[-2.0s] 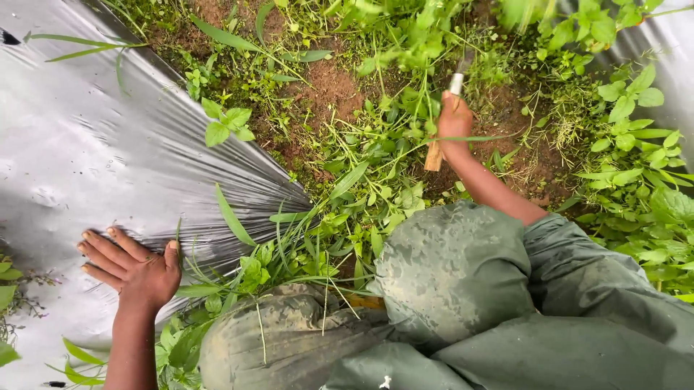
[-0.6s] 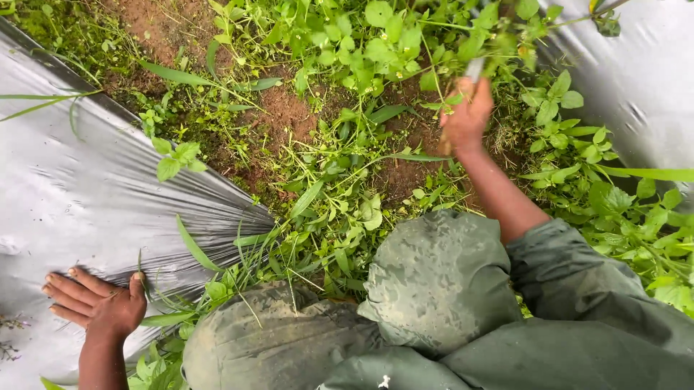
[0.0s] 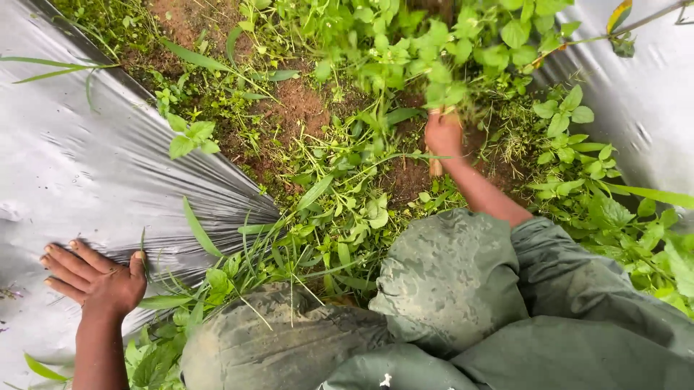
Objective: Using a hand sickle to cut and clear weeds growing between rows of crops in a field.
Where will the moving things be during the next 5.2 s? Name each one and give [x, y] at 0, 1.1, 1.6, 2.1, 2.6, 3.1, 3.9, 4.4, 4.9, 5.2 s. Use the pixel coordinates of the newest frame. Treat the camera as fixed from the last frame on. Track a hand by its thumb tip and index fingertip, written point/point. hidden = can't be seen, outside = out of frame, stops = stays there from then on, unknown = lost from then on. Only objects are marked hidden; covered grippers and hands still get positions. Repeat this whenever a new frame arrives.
hand sickle with wooden handle: [448, 95] [443, 41] [414, 40] outside [389, 104] [415, 26] [404, 62] [415, 101] [418, 94] [403, 107]
right hand: [431, 110]/[430, 130] [437, 52]/[428, 63] [409, 54]/[404, 67] outside/[399, 13] [387, 122]/[395, 122] [412, 46]/[403, 61] [404, 75]/[397, 93] [416, 116]/[416, 132] [422, 108]/[417, 126] [406, 115]/[404, 139]

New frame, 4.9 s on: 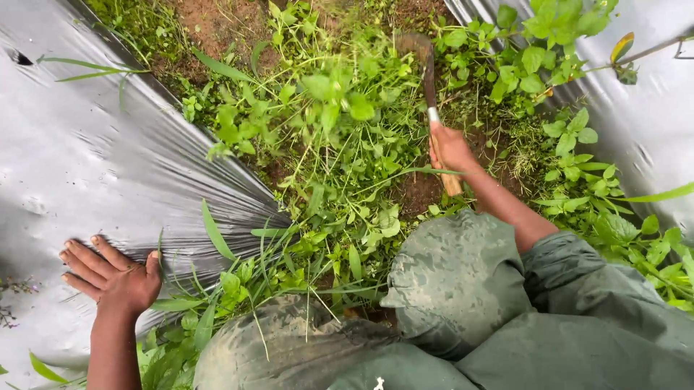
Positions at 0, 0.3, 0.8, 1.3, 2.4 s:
hand sickle with wooden handle: [433, 113] [418, 124] [413, 91] [424, 98] [422, 110]
left hand: [156, 249]/[91, 238] [156, 248]/[92, 235] [154, 247]/[91, 234] [153, 250]/[91, 237] [129, 218]/[125, 202]
right hand: [436, 125]/[431, 142] [421, 131]/[418, 154] [420, 97]/[414, 120] [428, 108]/[426, 129] [426, 123]/[422, 143]

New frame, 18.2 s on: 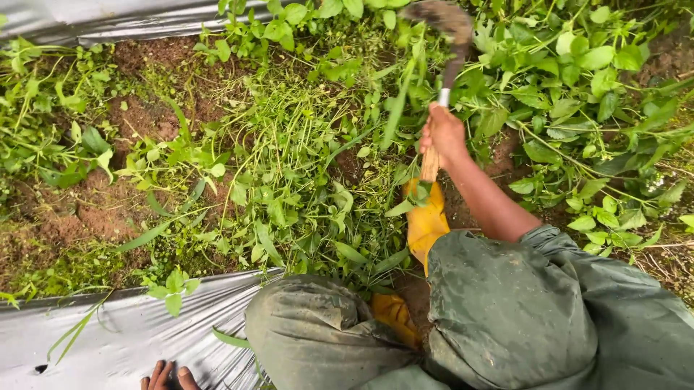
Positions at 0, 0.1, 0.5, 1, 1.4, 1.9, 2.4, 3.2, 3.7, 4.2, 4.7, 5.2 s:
hand sickle with wooden handle: [445, 95] [450, 93] [449, 92] [425, 109] [480, 82] [432, 81] [441, 111] [424, 105] [397, 122] [387, 118] [357, 108] [340, 115]
right hand: [435, 104]/[426, 117] [441, 100]/[435, 111] [441, 100]/[436, 113] [428, 116]/[428, 139] [480, 90]/[479, 97] [433, 92]/[438, 101] [444, 120]/[445, 141] [427, 113]/[417, 129] [403, 131]/[395, 148] [392, 129]/[383, 144] [359, 113]/[351, 130] [343, 132]/[339, 128]

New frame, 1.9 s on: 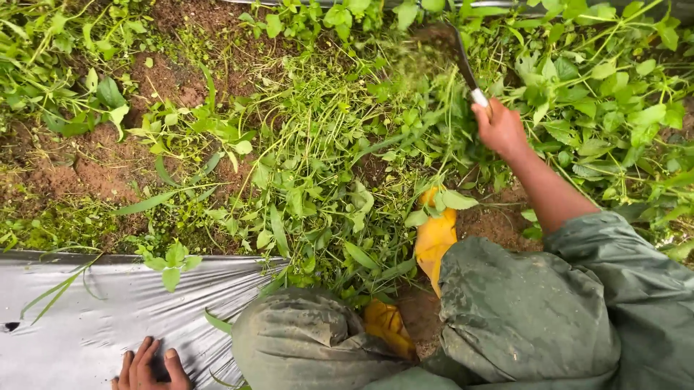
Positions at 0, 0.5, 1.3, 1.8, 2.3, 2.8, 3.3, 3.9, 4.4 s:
hand sickle with wooden handle: [478, 96] [481, 127] [469, 118] [437, 130] [428, 124] [403, 108] [384, 112] [392, 107] [412, 128]
right hand: [478, 107]/[479, 117] [482, 137]/[479, 158] [470, 127]/[456, 141] [441, 140]/[429, 156] [430, 136]/[418, 149] [403, 114]/[392, 129] [384, 130]/[380, 125] [401, 132]/[400, 114] [416, 151]/[419, 140]

